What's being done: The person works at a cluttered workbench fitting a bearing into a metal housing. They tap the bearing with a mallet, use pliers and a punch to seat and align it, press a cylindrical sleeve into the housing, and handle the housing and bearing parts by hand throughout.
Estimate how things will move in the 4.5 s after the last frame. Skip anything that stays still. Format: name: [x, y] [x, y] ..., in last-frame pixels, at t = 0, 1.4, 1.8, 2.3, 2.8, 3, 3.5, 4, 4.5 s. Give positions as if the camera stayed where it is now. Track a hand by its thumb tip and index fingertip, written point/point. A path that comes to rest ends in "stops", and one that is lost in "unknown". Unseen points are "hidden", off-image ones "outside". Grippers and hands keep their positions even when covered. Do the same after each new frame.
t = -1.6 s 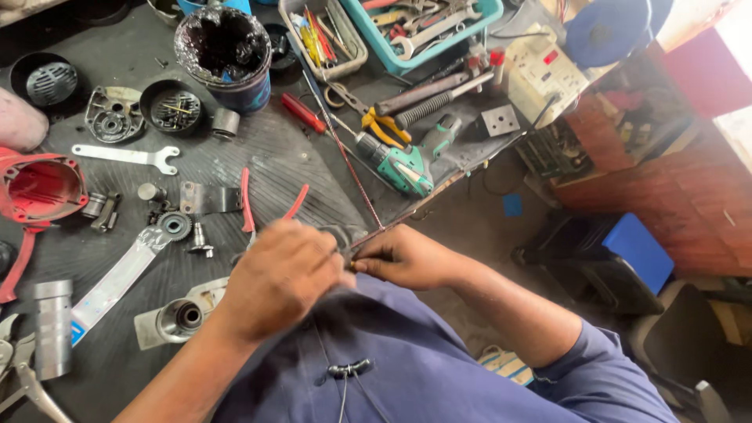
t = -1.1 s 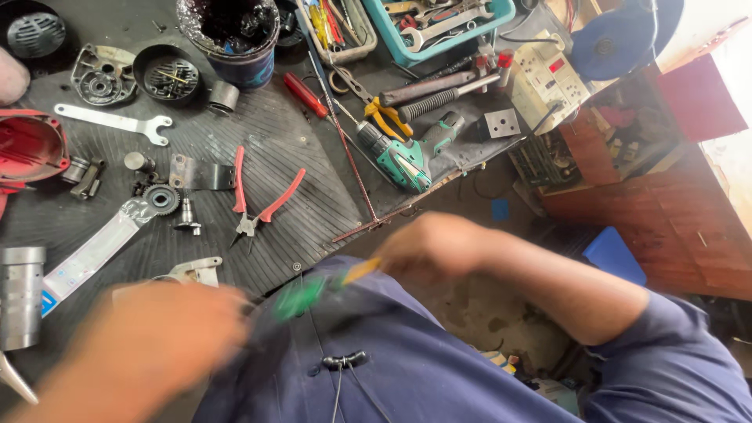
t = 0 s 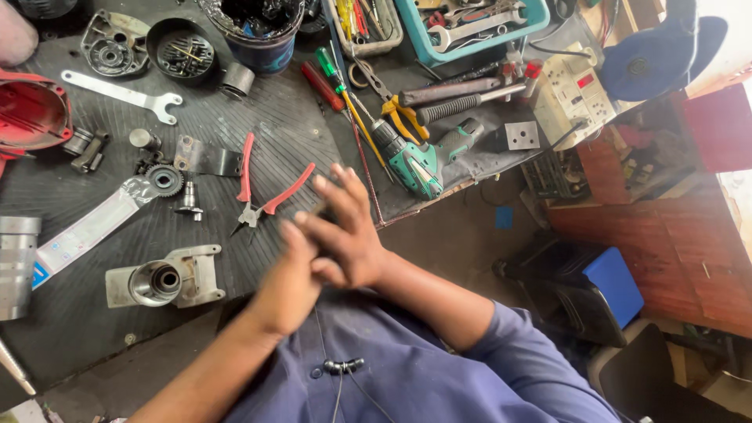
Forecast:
beige and black striped rag: hidden outside outside outside outside [50, 382] outside [101, 414] [341, 229]
left hand: [286, 226]/[331, 199] outside outside outside outside outside/[56, 394] outside outside/[80, 370] [88, 355]/[83, 321]
right hand: [312, 265]/[305, 223] [248, 286]/[190, 281] [218, 260]/[130, 260] [140, 344]/[60, 326] outside outside outside [19, 407]/[76, 334] [327, 239]/[330, 216]

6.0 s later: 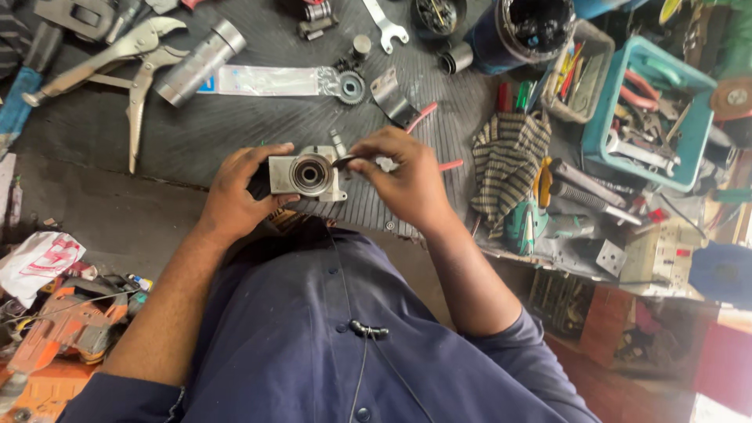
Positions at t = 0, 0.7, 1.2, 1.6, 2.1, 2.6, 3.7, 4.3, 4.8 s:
silver metal gear housing: [308, 174] [297, 180] [295, 175] [299, 172] [299, 174] [249, 178] [74, 170] [184, 142] [168, 123]
small steel spindle shaft: [341, 153] [326, 187] [313, 179] [312, 176] [315, 174] hidden hidden hidden hidden
cylindrical steel sleeve: [200, 62] [200, 62] [200, 62] [200, 62] [200, 62] [200, 62] [200, 62] [200, 62] [150, 91]
left hand: [320, 190]/[307, 124] [304, 193]/[290, 137] [302, 189]/[286, 132] [305, 188]/[290, 130] [310, 189]/[292, 121] [216, 206]/[199, 119] outside outside [58, 66]/[78, 44]
right hand: [348, 161]/[349, 149] [324, 178]/[322, 170] [306, 196]/[309, 175] [307, 203]/[311, 174] [304, 200]/[302, 170] [230, 182]/[240, 148] [86, 133]/[60, 121] [223, 105]/[179, 84] [218, 96]/[183, 74]

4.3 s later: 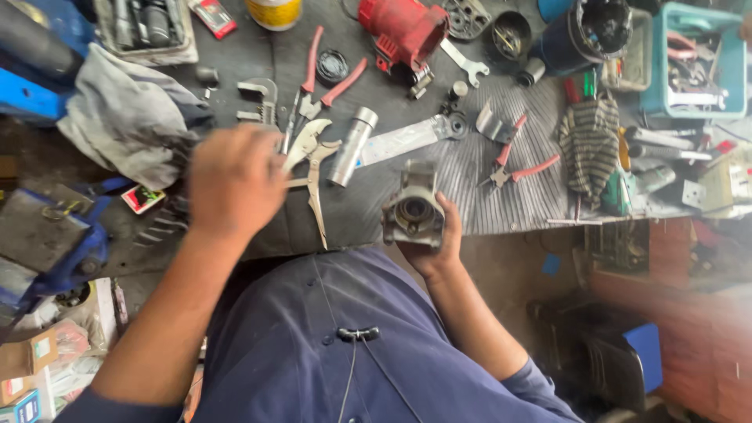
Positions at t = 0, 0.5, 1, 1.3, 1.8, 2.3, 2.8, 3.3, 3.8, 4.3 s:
silver metal gear housing: [414, 209] [408, 199] [274, 193] outside outside outside outside outside stops
cylindrical steel sleeve: [353, 147] [338, 175] [255, 250] hidden hidden hidden hidden hidden hidden hidden
left hand: [302, 144]/[293, 110] [344, 184]/[329, 161] [215, 287]/[218, 232] [107, 256]/[62, 218] outside [38, 226]/outside [38, 216]/outside [84, 285]/[14, 276] [174, 35]/outside unknown
right hand: [444, 172]/[394, 166] [445, 167]/[408, 158] [291, 195]/[299, 166] [59, 314]/[22, 245] outside outside [139, 284]/[104, 237] [286, 252]/[283, 231] [311, 238]/[320, 226] [441, 224]/[448, 212]

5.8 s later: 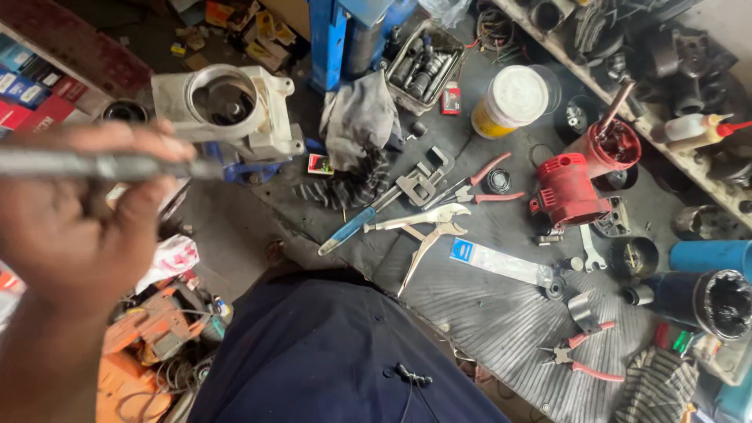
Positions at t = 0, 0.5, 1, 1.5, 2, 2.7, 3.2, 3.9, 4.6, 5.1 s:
steel punch rod: [100, 165] [144, 36] [166, 59] [178, 72] [182, 72] [196, 79] [203, 96] [175, 64] [185, 60] [189, 60]
red-headed hammer: hidden hidden [591, 218] [200, 30] outside hidden outside [323, 154] [350, 115] [159, 12]
left hand: [173, 170]/[138, 138] [196, 82]/[171, 41] [177, 95]/[172, 71] [179, 100]/[190, 75] [182, 98]/[195, 81] [193, 104]/[212, 94] [200, 116]/[210, 95] [184, 92]/[176, 70] [192, 89]/[182, 68] [194, 86]/[199, 76]
right hand: [721, 347]/[720, 380] outside [500, 306]/[510, 279] [210, 191]/[264, 170] [205, 172]/[278, 103] [243, 122]/[327, 159] [233, 171]/[288, 176] [240, 144]/[287, 147] [304, 118]/[311, 119] [173, 136]/[256, 154]

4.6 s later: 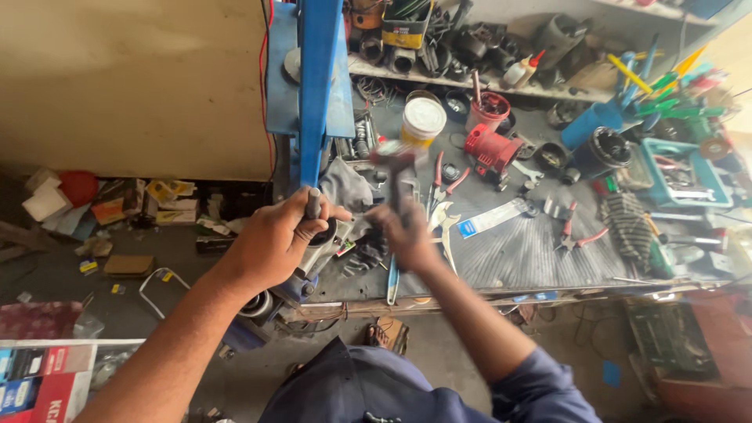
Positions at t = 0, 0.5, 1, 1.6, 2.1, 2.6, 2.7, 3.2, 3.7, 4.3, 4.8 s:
red-headed hammer: [397, 176] [358, 172] [339, 184] [327, 214] [404, 90] [368, 150] [421, 53] [521, 49] [591, 45] [594, 77] [360, 153]
left hand: [326, 219]/[314, 211] [329, 215]/[323, 209] [327, 216]/[320, 211] [327, 214]/[329, 213] [326, 217]/[320, 210] [329, 221]/[320, 215] [329, 221]/[318, 215] [330, 220]/[323, 213] [333, 218]/[330, 213] [331, 219]/[328, 208] [330, 217]/[319, 210]
right hand: [373, 197]/[370, 197] [418, 216]/[439, 204] [411, 222]/[431, 207] [404, 249]/[418, 226] [445, 174]/[460, 169] [439, 205]/[457, 201] [467, 161]/[475, 163] [507, 151]/[508, 148] [520, 120]/[520, 134] [558, 162]/[537, 128] [415, 215]/[436, 203]

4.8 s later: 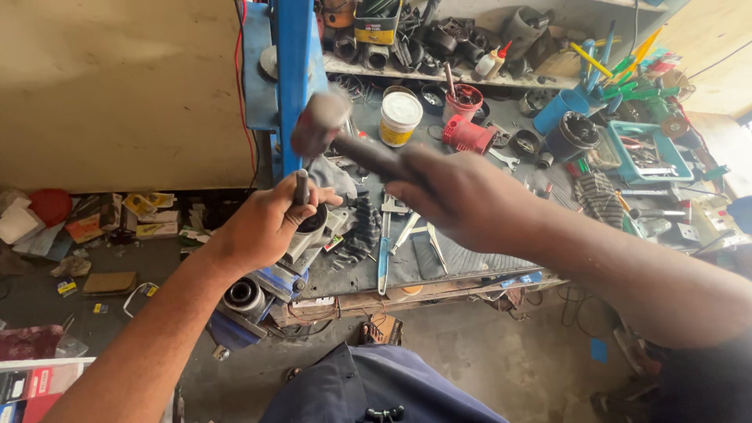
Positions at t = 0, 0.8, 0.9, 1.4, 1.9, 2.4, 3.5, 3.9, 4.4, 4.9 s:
steel punch rod: [301, 189] [305, 191] [304, 191] [303, 191] [304, 197] [316, 203] [302, 193] [298, 188] [298, 184] [304, 187]
red-headed hammer: [343, 136] [586, 3] [495, 47] [336, 162] [339, 169] [353, 184] [486, 165] [451, 163] [419, 161] [399, 147]
left hand: [317, 204]/[307, 198] [318, 204]/[307, 200] [319, 205]/[310, 200] [319, 201]/[310, 199] [319, 204]/[312, 200] [321, 204]/[315, 202] [326, 206]/[324, 204] [321, 199]/[321, 190] [317, 192]/[312, 186] [316, 199]/[322, 162]
right hand: [399, 192]/[419, 180] [489, 107]/[483, 116] [420, 161]/[431, 165] [393, 214]/[413, 203] [399, 226]/[413, 214] [398, 210]/[403, 201] [476, 211]/[458, 217] [456, 201]/[440, 209] [422, 199]/[409, 206] [428, 198]/[435, 184]

